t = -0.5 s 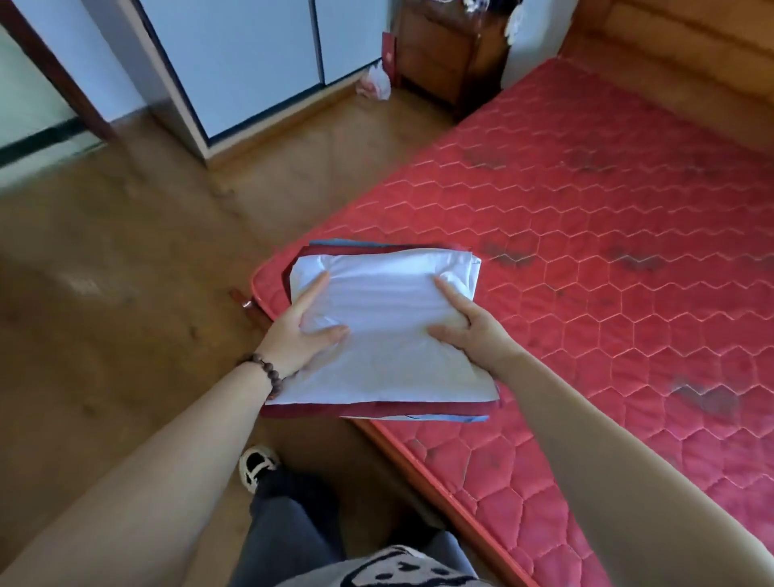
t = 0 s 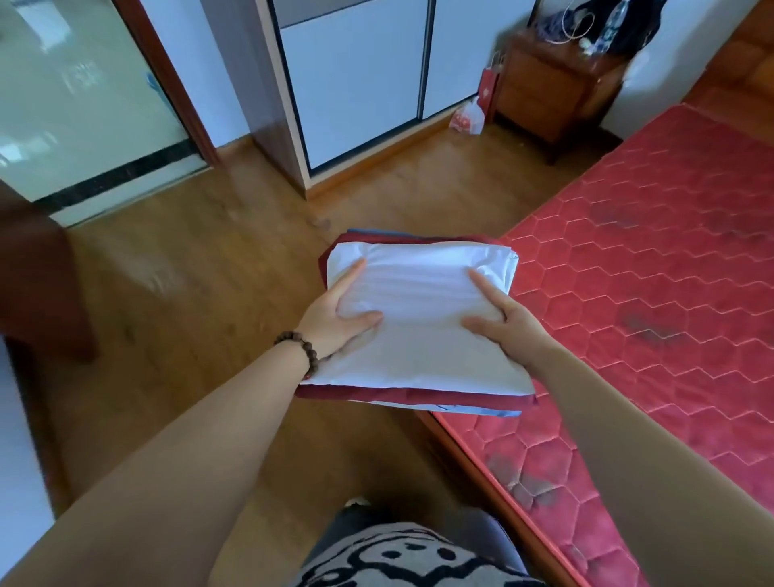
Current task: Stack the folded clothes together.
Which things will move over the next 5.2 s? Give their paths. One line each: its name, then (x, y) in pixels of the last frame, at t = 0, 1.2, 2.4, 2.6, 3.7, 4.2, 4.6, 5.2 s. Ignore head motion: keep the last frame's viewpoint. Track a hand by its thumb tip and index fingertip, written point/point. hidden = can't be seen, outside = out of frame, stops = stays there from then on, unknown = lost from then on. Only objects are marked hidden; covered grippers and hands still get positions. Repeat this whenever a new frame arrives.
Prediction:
stack of folded white, maroon and blue clothes: (420, 320) (417, 60) (609, 9) (639, 9) (677, 112) (670, 134) stops
left hand: (383, 309)/(365, 257) (403, 42)/(413, 16) outside outside (682, 108)/(710, 109) (672, 128)/(700, 129) (676, 129)/(688, 136) (699, 133)/(715, 137)
right hand: (462, 318)/(472, 270) (439, 64)/(461, 41) (621, 18)/(649, 10) (650, 21)/(679, 12) (671, 118)/(695, 121) (655, 138)/(683, 146) (676, 129)/(689, 135) (687, 141)/(699, 149)

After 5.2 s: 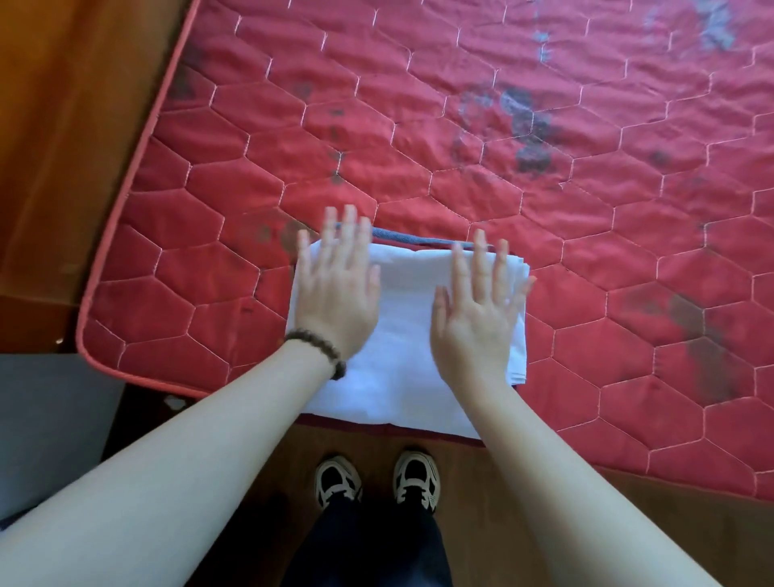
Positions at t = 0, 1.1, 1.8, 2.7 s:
left hand: (372, 264)/(359, 220) (385, 369)/(375, 310) (377, 390)/(395, 334) (400, 247)/(386, 259)
right hand: (445, 285)/(460, 245) (427, 373)/(450, 329) (392, 399)/(412, 333) (425, 249)/(430, 269)

